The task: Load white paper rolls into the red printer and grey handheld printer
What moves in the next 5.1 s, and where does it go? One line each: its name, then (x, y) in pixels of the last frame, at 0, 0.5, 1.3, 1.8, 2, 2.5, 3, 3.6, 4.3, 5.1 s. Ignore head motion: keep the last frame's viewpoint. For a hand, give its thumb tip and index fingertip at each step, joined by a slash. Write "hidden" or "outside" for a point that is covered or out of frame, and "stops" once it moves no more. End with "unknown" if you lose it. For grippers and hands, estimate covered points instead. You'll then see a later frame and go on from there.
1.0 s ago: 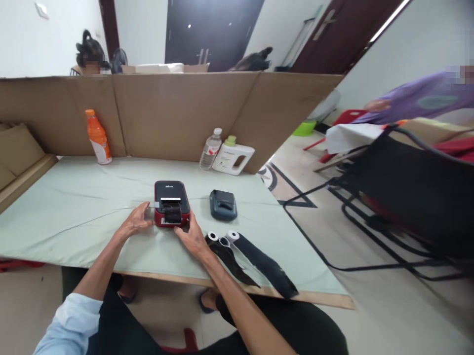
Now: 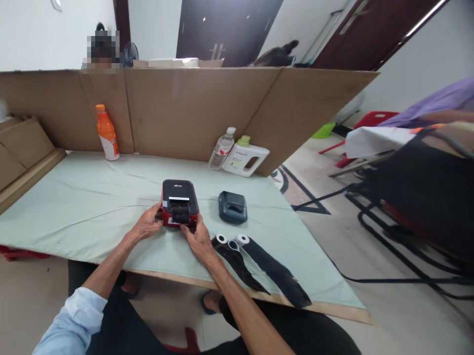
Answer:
white paper roll with long dark strip: hidden hidden (183, 206) (183, 206) (183, 206) (183, 206) (182, 199) (178, 192) (206, 176) (263, 225)
left hand: (162, 223)/(171, 206) (165, 215)/(167, 200) (168, 211)/(167, 201) (171, 202)/(168, 186) (172, 203)/(170, 187) (172, 213)/(180, 199) (174, 194)/(179, 197) (175, 198)/(179, 197) (204, 191)/(204, 182) (258, 223)/(268, 228)
right hand: (181, 223)/(190, 207) (182, 221)/(190, 204) (182, 220)/(191, 200) (185, 219)/(192, 201) (185, 221)/(194, 201) (185, 220)/(203, 200) (189, 213)/(202, 192) (187, 189)/(182, 191) (240, 166)/(232, 172) (322, 261)/(324, 273)

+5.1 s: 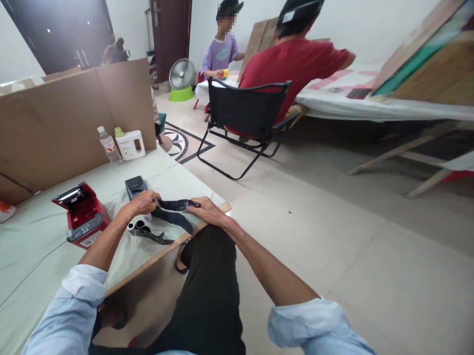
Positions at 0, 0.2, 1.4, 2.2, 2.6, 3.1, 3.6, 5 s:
small paper roll with glossy black strip: (131, 228) (131, 228) (125, 241) (125, 247) (123, 262) (77, 230) (80, 227) (83, 235)
left hand: (154, 204)/(163, 202) (156, 216)/(162, 200) (124, 248)/(130, 237) (121, 244)/(125, 232) (128, 270)/(131, 246) (73, 232)/(83, 218) (77, 230)/(86, 221) (62, 215)/(52, 201)
right hand: (186, 207)/(194, 212) (185, 214)/(194, 220) (159, 245)/(154, 239) (149, 250)/(150, 251) (135, 279)/(126, 264) (87, 252)/(83, 238) (80, 246)/(81, 239) (87, 251)/(84, 237)

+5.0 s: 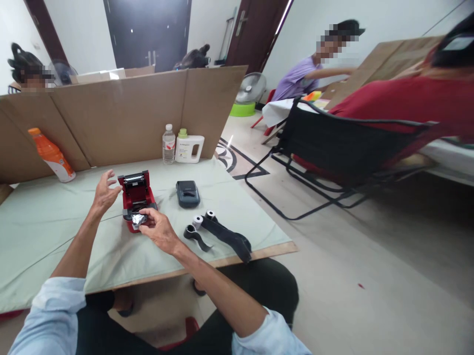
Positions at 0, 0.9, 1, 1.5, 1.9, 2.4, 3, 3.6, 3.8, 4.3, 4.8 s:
red and black printer: (138, 205) (139, 206) (139, 205) (139, 205) (140, 206) (138, 205) (132, 204) (95, 209) stops
grey handheld printer: (187, 193) (187, 193) (187, 193) (187, 193) (187, 193) (187, 193) (187, 193) (187, 193) (187, 193) (187, 190) (165, 189)
left hand: (120, 187)/(114, 172) (127, 223)/(128, 201) (129, 223)/(128, 203) (133, 223)/(128, 204) (135, 224)/(128, 205) (136, 225)/(125, 202) (129, 224)/(115, 199) unknown
right hand: (138, 228)/(136, 214) (139, 225)/(134, 221) (139, 226)/(134, 221) (138, 224)/(144, 200) (142, 225)/(148, 201) (145, 224)/(153, 197) (139, 223)/(144, 201) (106, 229)/(112, 206) (127, 229)/(125, 209) (193, 190)/(195, 189) (169, 194)/(172, 194)

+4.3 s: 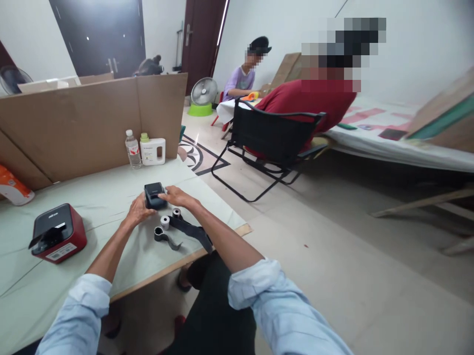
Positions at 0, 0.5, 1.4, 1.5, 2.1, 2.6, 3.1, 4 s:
grey handheld printer: (155, 195) (132, 198) (121, 218) stops
left hand: (155, 212)/(150, 196) (134, 214)/(129, 200) (155, 243)/(156, 226) (157, 243)/(160, 227) (118, 234)/(112, 218) (110, 221)/(111, 211) (111, 222)/(112, 209) (112, 221)/(111, 206)
right hand: (159, 196)/(162, 193) (136, 204)/(140, 202) (178, 221)/(177, 208) (177, 218)/(176, 206) (123, 239)/(128, 215) (125, 236)/(128, 215) stops

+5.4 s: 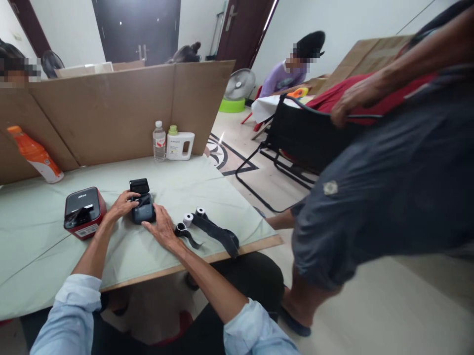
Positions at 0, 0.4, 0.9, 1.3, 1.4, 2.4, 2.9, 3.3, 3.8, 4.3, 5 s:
small paper roll with short dark strip: (181, 230) (181, 230) (181, 230) (181, 230) (181, 230) (181, 230) (181, 230) (181, 230) (179, 224) (157, 223) (133, 200)
small white paper roll with grey strip: hidden hidden (138, 198) (139, 195) (142, 194) (207, 196) (204, 208) (198, 214) stops
left hand: (137, 203)/(140, 197) (145, 212)/(142, 199) (138, 196)/(139, 196) (139, 188)/(140, 190) (143, 186)/(143, 189) (200, 195)/(211, 195) (201, 210)/(212, 211) (189, 208)/(196, 205) (178, 229)/(181, 229) (158, 225)/(166, 218) (135, 201)/(140, 195)
right hand: (144, 222)/(149, 204) (144, 222)/(150, 203) (144, 221)/(150, 202) (147, 207)/(151, 189) (150, 200)/(152, 184) (226, 203)/(228, 209) (219, 219)/(224, 228) (220, 224)/(214, 228) (201, 237)/(199, 232) (177, 239)/(173, 238) (151, 208)/(146, 207)

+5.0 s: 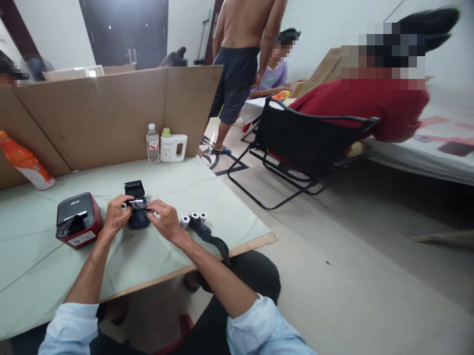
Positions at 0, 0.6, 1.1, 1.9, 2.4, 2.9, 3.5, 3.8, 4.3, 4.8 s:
small paper roll with short dark strip: (129, 205) (144, 217) (141, 221) (137, 205) (137, 206) (137, 206) hidden hidden hidden hidden
left hand: (131, 206)/(136, 200) (145, 220)/(145, 211) (138, 225)/(142, 216) (133, 205)/(138, 199) (131, 208)/(139, 204) (130, 197)/(125, 186) (130, 210)/(134, 201) (128, 215)/(132, 203) (135, 228)/(132, 206) (135, 228)/(130, 204)
right hand: (147, 212)/(142, 212) (143, 220)/(143, 221) (143, 218)/(140, 223) (140, 220)/(139, 210) (145, 216)/(139, 214) (139, 221)/(139, 220) (138, 222)/(136, 220) (135, 224)/(136, 212) (138, 230)/(141, 203) (137, 230)/(144, 201)

